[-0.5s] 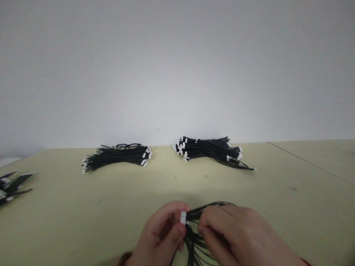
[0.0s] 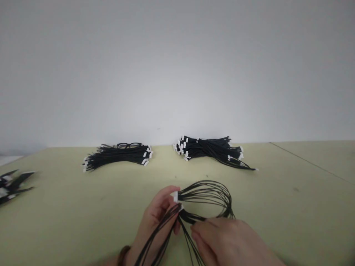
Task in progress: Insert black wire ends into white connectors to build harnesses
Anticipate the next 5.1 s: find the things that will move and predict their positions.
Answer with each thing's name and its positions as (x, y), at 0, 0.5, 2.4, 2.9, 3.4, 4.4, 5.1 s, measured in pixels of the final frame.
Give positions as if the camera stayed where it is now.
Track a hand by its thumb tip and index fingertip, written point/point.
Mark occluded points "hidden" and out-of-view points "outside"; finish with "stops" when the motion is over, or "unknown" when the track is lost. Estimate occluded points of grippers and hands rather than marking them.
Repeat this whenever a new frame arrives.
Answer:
black wire harness with white connectors: (199, 208) (200, 209) (200, 216) (194, 212) (194, 210) (196, 218) (197, 218)
left hand: (182, 204)/(179, 191) (182, 208)/(178, 194) (178, 222)/(181, 208) (182, 207)/(180, 195) (178, 198)/(177, 187) (177, 215)/(179, 201) (177, 213)/(179, 199)

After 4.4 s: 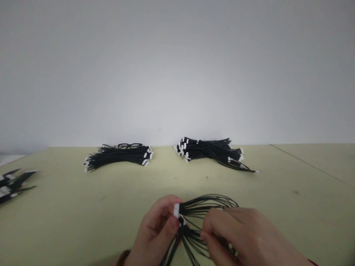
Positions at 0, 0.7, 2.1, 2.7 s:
left hand: (177, 217)/(179, 203) (176, 215)/(178, 201) (180, 218)/(184, 205) (184, 228)/(188, 215)
right hand: (211, 229)/(215, 247) (202, 228)/(215, 255) (206, 225)/(203, 243) (202, 224)/(200, 246)

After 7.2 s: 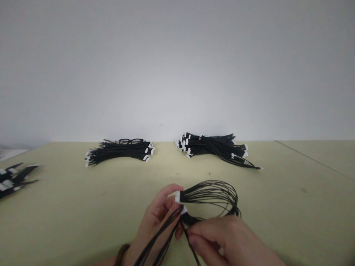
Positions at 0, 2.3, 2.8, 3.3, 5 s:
black wire harness with white connectors: (202, 207) hidden (201, 236) (215, 245) (200, 209)

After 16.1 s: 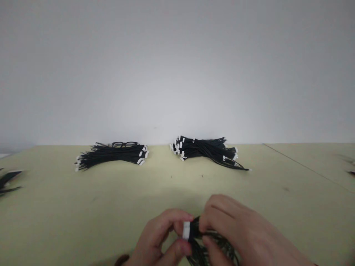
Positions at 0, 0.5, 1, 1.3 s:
black wire harness with white connectors: (202, 242) (231, 202) (239, 176) (244, 158)
left hand: (188, 246)/(192, 227) (224, 251)/(217, 199) (250, 186)/(247, 229) (172, 230)/(175, 217)
right hand: (213, 233)/(203, 232) (239, 163)/(234, 194) unknown

